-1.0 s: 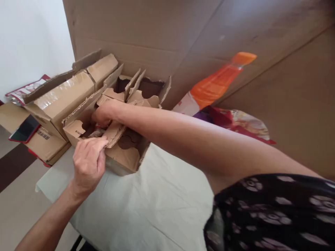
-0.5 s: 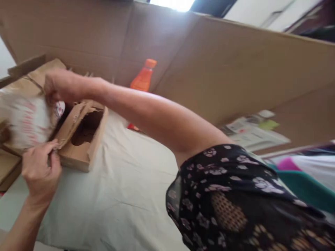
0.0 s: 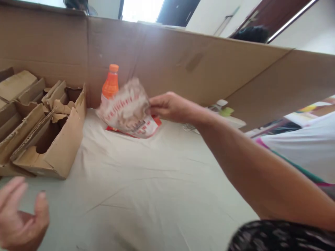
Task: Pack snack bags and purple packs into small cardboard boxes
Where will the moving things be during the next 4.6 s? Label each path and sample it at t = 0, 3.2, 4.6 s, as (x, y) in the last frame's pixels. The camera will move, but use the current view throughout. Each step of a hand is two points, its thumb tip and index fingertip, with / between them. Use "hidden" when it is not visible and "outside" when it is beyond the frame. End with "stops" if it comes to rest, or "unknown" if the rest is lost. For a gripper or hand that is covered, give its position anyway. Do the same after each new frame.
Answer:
white snack pouch with red trim: (127, 109) (147, 129) (147, 129)
red snack bag: hidden (141, 90) (145, 148)
small cardboard box: (39, 94) (121, 112) (0, 41)
left hand: (49, 191)/(23, 179) (93, 129)/(82, 119) (9, 73)/outside
right hand: (149, 112)/(152, 116) (135, 76)/(136, 81) (148, 149)/(148, 141)

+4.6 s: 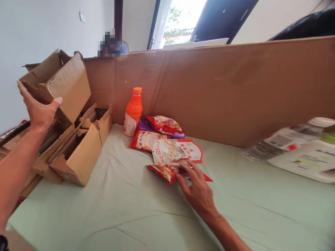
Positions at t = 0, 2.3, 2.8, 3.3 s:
red snack bag: (173, 172) (168, 165) stops
small cardboard box: (60, 87) (83, 112) stops

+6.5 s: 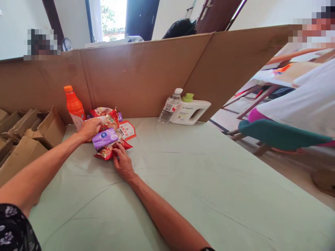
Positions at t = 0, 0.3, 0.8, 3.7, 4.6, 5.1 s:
large red and clear snack bag: (105, 122) (99, 126) (99, 126) (59, 166) (90, 176) (89, 183)
long cardboard box: (22, 159) (22, 159) (13, 182) (102, 197) (78, 204) (92, 204)
left hand: (99, 123)/(103, 121) (77, 130)/(75, 111) (2, 186)/(7, 173) (81, 216)/(79, 184) (46, 226)/(46, 198) (56, 222)/(56, 224)
right hand: (115, 157)/(111, 150) (116, 158)/(111, 150) (115, 161)/(112, 155) (90, 178)/(92, 186) (110, 180)/(115, 185) (115, 183)/(121, 192)

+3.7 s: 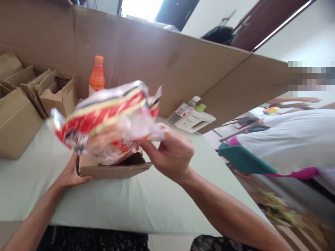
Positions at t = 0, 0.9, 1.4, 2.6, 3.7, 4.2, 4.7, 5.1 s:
large red and clear snack bag: (107, 122) (123, 141) (120, 147) (121, 159) hidden hidden hidden hidden
long cardboard box: (113, 166) (112, 161) (117, 165) (117, 158) (123, 157) (233, 139) (220, 138) (220, 138)
left hand: (93, 176)/(90, 151) (78, 172)/(83, 149) (81, 173)/(81, 175) (96, 201)/(98, 160) (98, 161)/(109, 148) unknown
right hand: (142, 138)/(142, 144) (147, 147)/(149, 152) (151, 150)/(151, 159) (130, 177)/(117, 140) (138, 177)/(124, 152) (228, 138)/(241, 136) (218, 131)/(211, 127) (157, 172)/(153, 168)

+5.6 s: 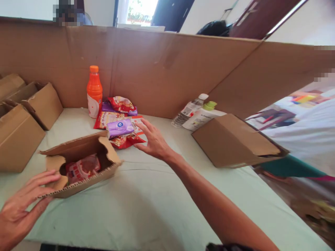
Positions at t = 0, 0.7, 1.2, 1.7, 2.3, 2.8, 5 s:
red snack bag: (126, 142) (126, 142) (125, 140) (189, 100) (82, 174) (80, 181) hidden
small cardboard box: (81, 166) (86, 174) (86, 172) (84, 176) (71, 182) (73, 178) (305, 191)
left hand: (46, 196)/(60, 189) (51, 204)/(64, 204) (53, 201)/(66, 199) (57, 198)/(67, 196) (59, 199)/(67, 199) (61, 197)/(68, 194) (112, 192)/(116, 183)
right hand: (136, 143)/(134, 124) (124, 133)/(117, 122) (131, 143)/(128, 136) (166, 129)/(171, 123) (101, 167)/(101, 170) (102, 160)/(92, 160) (305, 189)/outside

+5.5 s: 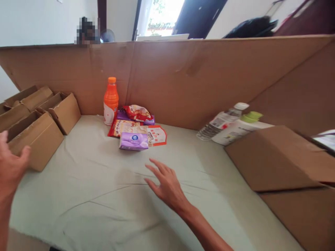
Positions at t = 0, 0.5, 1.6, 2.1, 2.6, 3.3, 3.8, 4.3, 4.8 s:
purple pack with blue logo: (134, 142) (144, 153) (262, 142) (144, 184) (135, 185) (133, 182) (133, 182) hidden hidden
cardboard box with torn flap: (36, 139) (63, 148) (150, 183) (133, 184) (142, 185) (136, 186) (134, 184) (136, 181) (163, 177)
left hand: (28, 145)/(14, 130) (52, 164)/(55, 159) (127, 200)/(122, 196) (108, 191)/(110, 193) (109, 192)/(109, 199) (104, 192)/(114, 180) (105, 180)/(106, 162) (107, 177)/(119, 169) (142, 163)/(153, 158)
right hand: (148, 178)/(144, 167) (148, 159)/(144, 145) (241, 146)/(238, 121) (153, 199)/(148, 179) (141, 193)/(133, 176) (138, 193)/(132, 174) (166, 217)/(161, 181) (159, 213)/(153, 175) (186, 206)/(180, 173)

